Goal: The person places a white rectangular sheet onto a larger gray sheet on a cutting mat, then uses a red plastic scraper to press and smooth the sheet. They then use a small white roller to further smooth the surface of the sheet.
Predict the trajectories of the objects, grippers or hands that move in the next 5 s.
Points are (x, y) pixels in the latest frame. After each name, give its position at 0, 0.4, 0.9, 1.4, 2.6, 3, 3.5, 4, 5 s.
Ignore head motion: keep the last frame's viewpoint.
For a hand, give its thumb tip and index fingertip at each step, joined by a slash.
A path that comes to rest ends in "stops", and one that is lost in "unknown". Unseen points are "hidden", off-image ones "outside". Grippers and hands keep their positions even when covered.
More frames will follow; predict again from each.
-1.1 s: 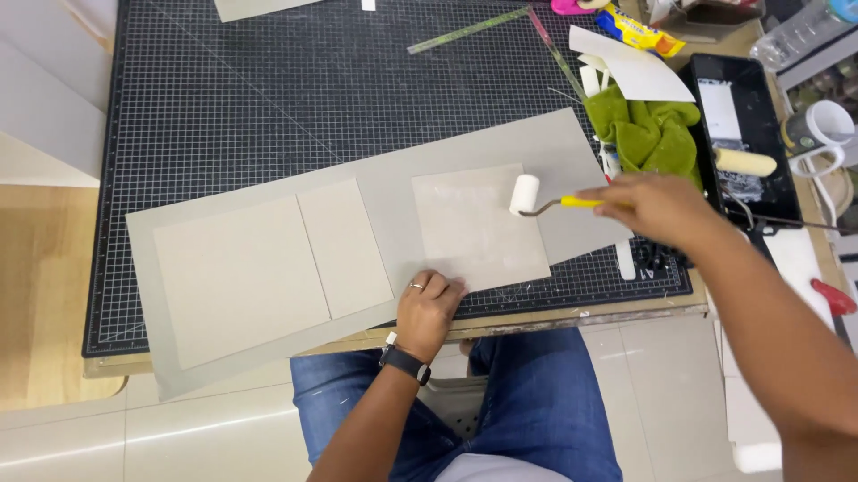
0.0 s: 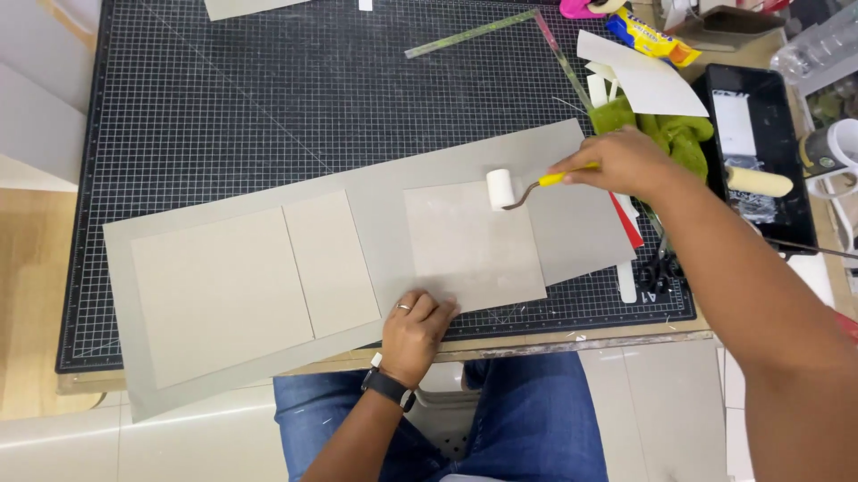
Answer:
small white roller with yellow handle: (534, 185) (477, 187) (470, 186) (466, 185) (516, 182) (549, 185) (555, 176) (467, 190) (485, 205)
right hand: (564, 177)/(555, 170) (507, 184)/(496, 178) (502, 182)/(490, 177) (498, 181)/(487, 175) (539, 178)/(529, 171) (574, 179)/(561, 171) (585, 173)/(576, 167) (490, 184)/(479, 179) (517, 202)/(504, 194)

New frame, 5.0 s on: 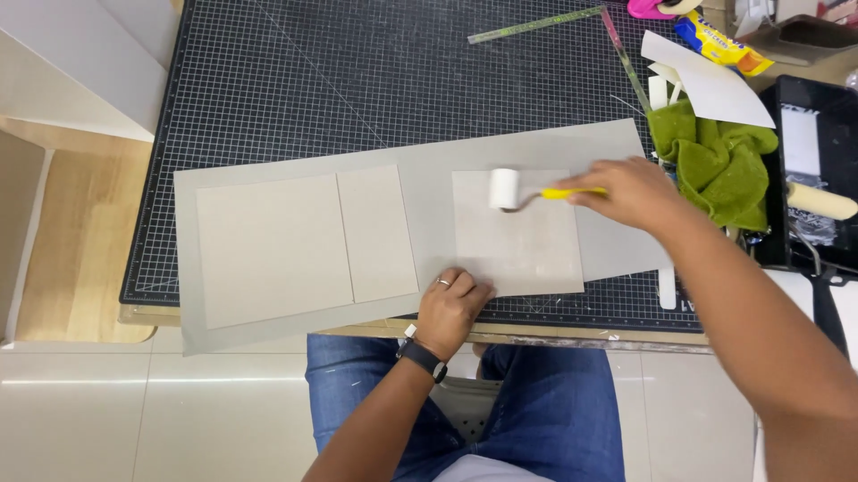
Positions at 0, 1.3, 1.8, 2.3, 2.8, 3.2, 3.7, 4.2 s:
small white roller with yellow handle: (539, 194) (605, 286) (601, 284) (643, 284) (620, 301) (603, 306) (618, 296) (587, 268)
left hand: (493, 288)/(487, 289) (488, 291)/(485, 289) (488, 292)/(487, 286) (492, 280)/(491, 278) (528, 297)/(534, 286) (574, 288)/(565, 280) (561, 341)/(546, 342) (498, 333)/(503, 309)
right hand: (572, 194)/(559, 186) (641, 298)/(628, 285) (646, 296)/(624, 277) (687, 308)/(670, 285) (665, 323)/(640, 304) (645, 337)/(629, 309) (651, 327)/(640, 306) (603, 302)/(600, 279)

